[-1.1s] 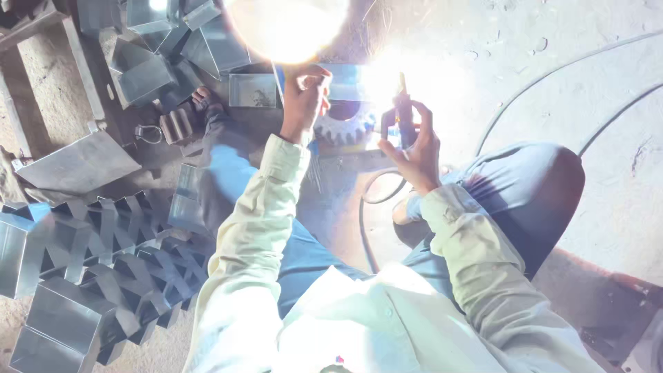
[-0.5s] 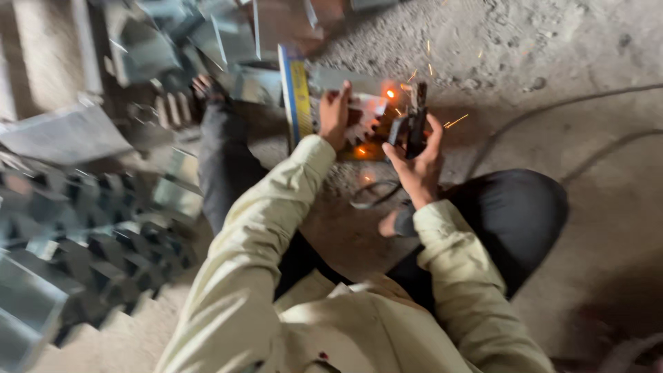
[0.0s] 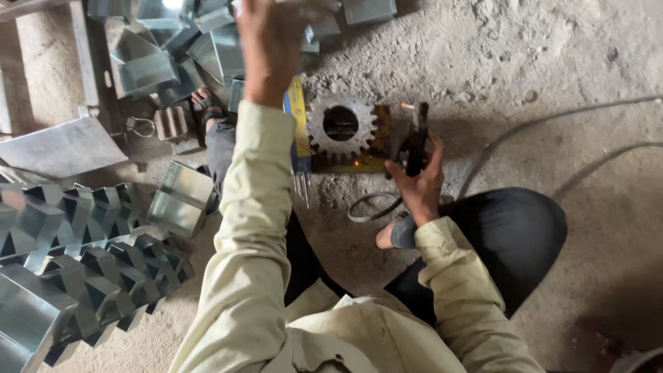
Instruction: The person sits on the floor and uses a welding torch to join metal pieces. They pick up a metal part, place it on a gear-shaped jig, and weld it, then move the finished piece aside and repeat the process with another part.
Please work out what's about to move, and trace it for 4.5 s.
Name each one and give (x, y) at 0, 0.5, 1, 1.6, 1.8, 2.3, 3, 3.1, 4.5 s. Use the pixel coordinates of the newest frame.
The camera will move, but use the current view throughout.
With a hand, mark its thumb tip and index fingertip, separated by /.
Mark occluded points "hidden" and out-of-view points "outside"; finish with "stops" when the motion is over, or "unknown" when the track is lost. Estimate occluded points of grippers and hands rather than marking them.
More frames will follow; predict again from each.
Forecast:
black welding electrode holder: (415, 145) (416, 155) (402, 152) (403, 147) (406, 152) (410, 163) (405, 142) (406, 139) (411, 152)
shallow sheet-metal box: (295, 15) (262, 9) (262, 9) (262, 9) (262, 9) (262, 9) (262, 9) (262, 9) hidden
shallow sheet-metal box: (187, 184) (187, 184) (185, 187) (185, 182) (179, 189) (176, 56) (356, 116) (358, 114) hidden
left hand: outside (157, 168)/(149, 162) (224, 210)/(223, 201) (221, 172)/(208, 171) (181, 180)/(164, 182) (210, 89)/(164, 69) (348, 133)/(350, 99) (348, 130)/(349, 100) (279, 69)/(282, 47)
right hand: (389, 163)/(429, 133) (394, 171)/(429, 141) (384, 171)/(416, 139) (387, 168)/(418, 136) (386, 174)/(418, 141) (386, 178)/(421, 152) (384, 162)/(423, 131) stops

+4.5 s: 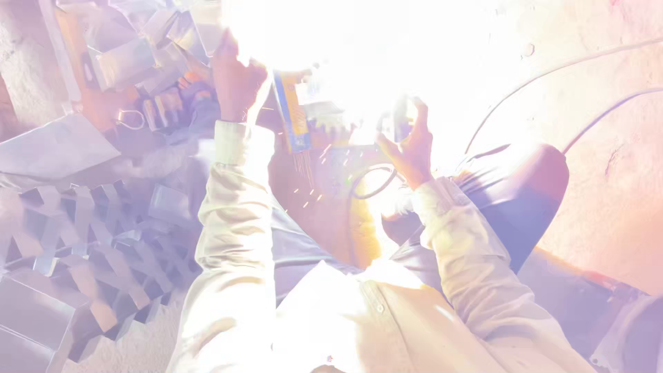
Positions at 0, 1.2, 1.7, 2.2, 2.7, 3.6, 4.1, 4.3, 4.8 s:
black welding electrode holder: (398, 120) (397, 110) (398, 112) (398, 110) (397, 111) (407, 107) (402, 109) (395, 107) (394, 102)
shallow sheet-metal box: hidden (340, 74) (340, 76) (341, 74) (341, 74) (335, 86) (342, 93) (342, 88) (335, 93)
left hand: (249, 50)/(248, 25) (335, 63)/(331, 65) (336, 81)/(343, 98) (280, 55)/(290, 75) (291, 59)/(300, 78) (345, 116)/(343, 102) (342, 92)/(347, 76) (339, 82)/(341, 64) (289, 31)/(292, 32)
right hand: (373, 131)/(407, 94) (374, 134)/(410, 97) (376, 137)/(410, 103) (377, 138)/(410, 104) (377, 134)/(409, 104) (382, 132)/(421, 98) (380, 133)/(416, 99) (375, 134)/(408, 96) (373, 130)/(407, 91)

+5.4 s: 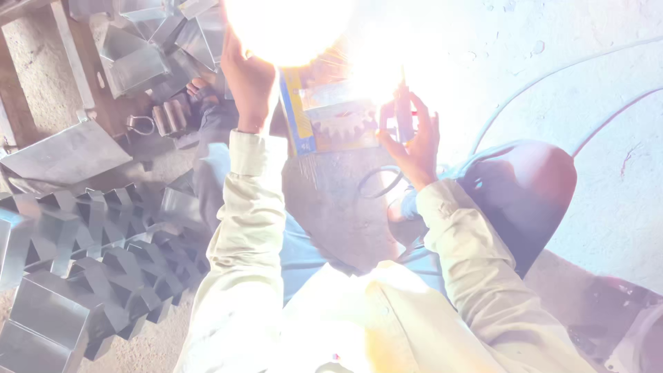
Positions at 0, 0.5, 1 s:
left hand: (262, 35)/(265, 21) (270, 41)/(259, 22) (276, 43)/(269, 28)

